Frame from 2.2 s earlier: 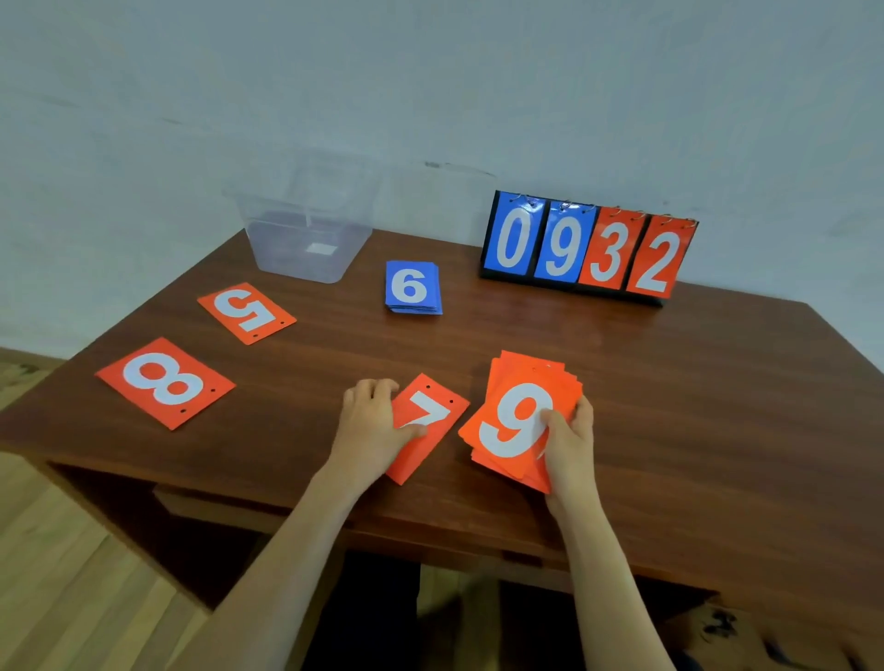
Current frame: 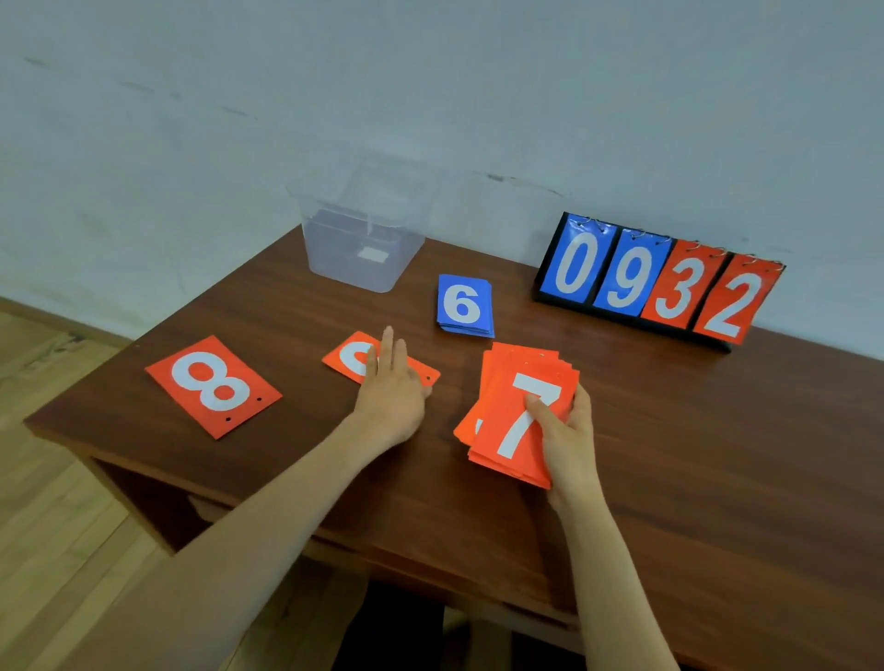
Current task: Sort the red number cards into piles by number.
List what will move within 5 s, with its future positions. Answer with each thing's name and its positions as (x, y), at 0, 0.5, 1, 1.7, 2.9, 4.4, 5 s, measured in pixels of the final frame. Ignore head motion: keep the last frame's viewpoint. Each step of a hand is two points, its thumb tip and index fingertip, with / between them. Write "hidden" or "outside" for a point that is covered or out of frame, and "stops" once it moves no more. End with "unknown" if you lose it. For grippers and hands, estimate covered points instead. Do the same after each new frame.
stack of red number cards: (519, 414) (569, 452) (625, 495) (583, 483) (507, 435) (630, 424) (605, 468)
red number 7 card: (525, 415) (575, 455) (632, 500) (587, 489) hidden hidden hidden
red number 5 card: (378, 365) (502, 475) (517, 478) (498, 419) (509, 446) hidden hidden
red number 8 card: (213, 385) (213, 385) (213, 385) (213, 385) (379, 395) (630, 439) hidden
left hand: (423, 382)/(406, 360) (539, 480)/(535, 456) (516, 492)/(502, 435) (474, 386)/(459, 368) (427, 422)/(418, 394) (637, 416)/(596, 380) (593, 445)/(579, 389)

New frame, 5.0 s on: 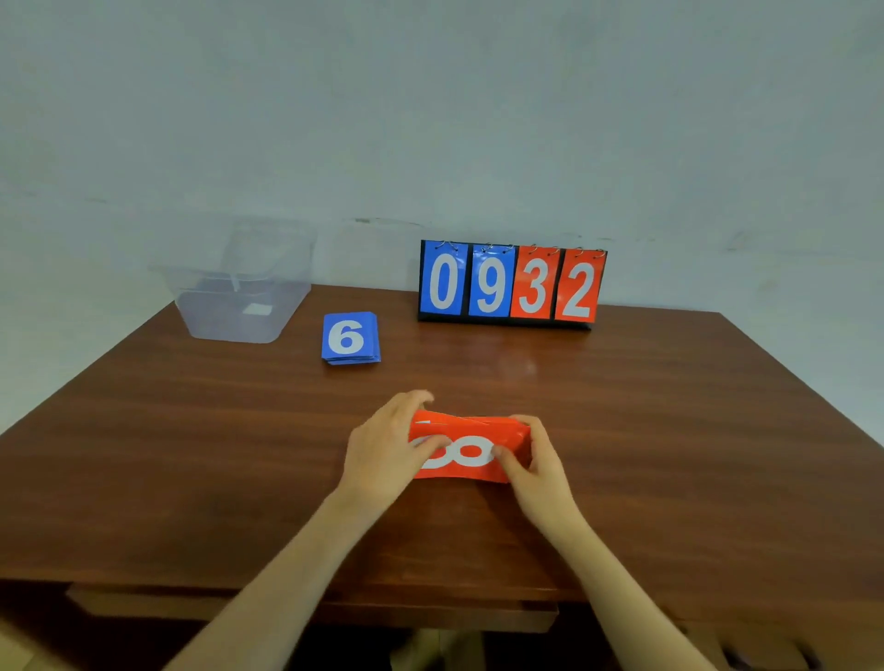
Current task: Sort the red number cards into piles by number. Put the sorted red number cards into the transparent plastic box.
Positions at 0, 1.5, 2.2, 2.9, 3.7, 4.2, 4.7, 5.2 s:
stack of red number cards: (467, 448) (464, 433) (430, 276) (267, 191) (262, 256) (266, 277) stops
left hand: (451, 430)/(433, 385) (439, 437)/(412, 404) (401, 285)/(383, 244) (256, 189)/(238, 166) (257, 267)/(237, 235) (246, 286)/(248, 261) (236, 290)/(246, 299) (272, 207)/(282, 194)
right hand: (493, 442)/(501, 418) (489, 436)/(516, 405) (454, 288)/(469, 250) (279, 203)/(294, 178) (273, 273)/(284, 243) (283, 292)/(290, 264) (280, 283)/(276, 285) (335, 203)/(342, 194)

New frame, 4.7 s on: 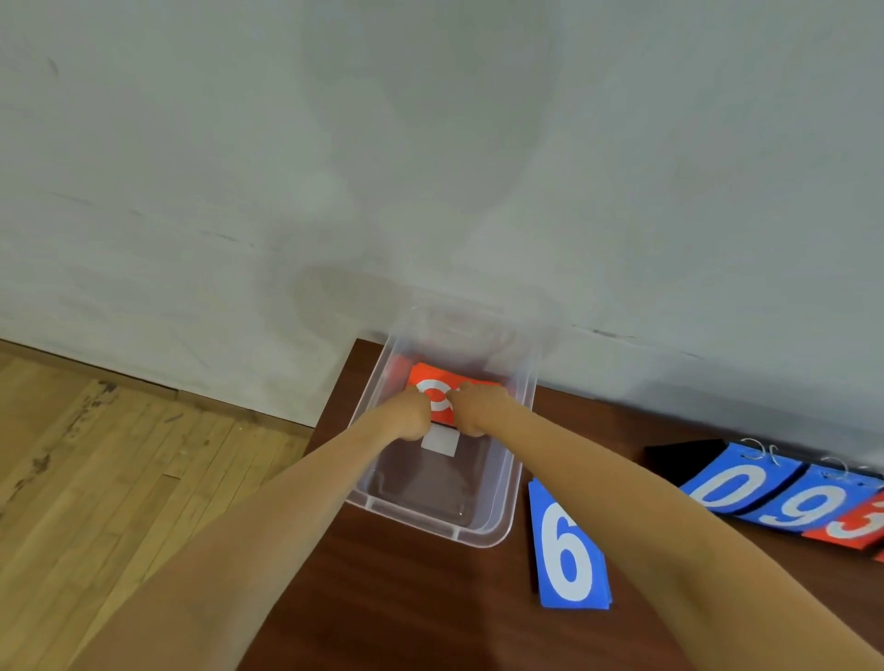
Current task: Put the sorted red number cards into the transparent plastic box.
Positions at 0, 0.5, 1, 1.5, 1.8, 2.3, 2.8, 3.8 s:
stack of blue number cards: (568, 548) (568, 548) (569, 541) (563, 535) (566, 534) (595, 518) (597, 538) (447, 414)
left hand: (410, 418)/(417, 415) (529, 445)/(548, 419) (573, 578)/(558, 527) (563, 557)/(535, 525) (563, 547)/(546, 511) (570, 546)/(542, 470) (582, 556)/(589, 507) (424, 425)/(424, 380)
right hand: (468, 415)/(454, 395) (646, 469)/(651, 429) (639, 579)/(647, 556) (598, 567)/(622, 532) (597, 571)/(621, 530) (623, 538)/(623, 501) (627, 568)/(623, 525) (471, 421)/(470, 387)

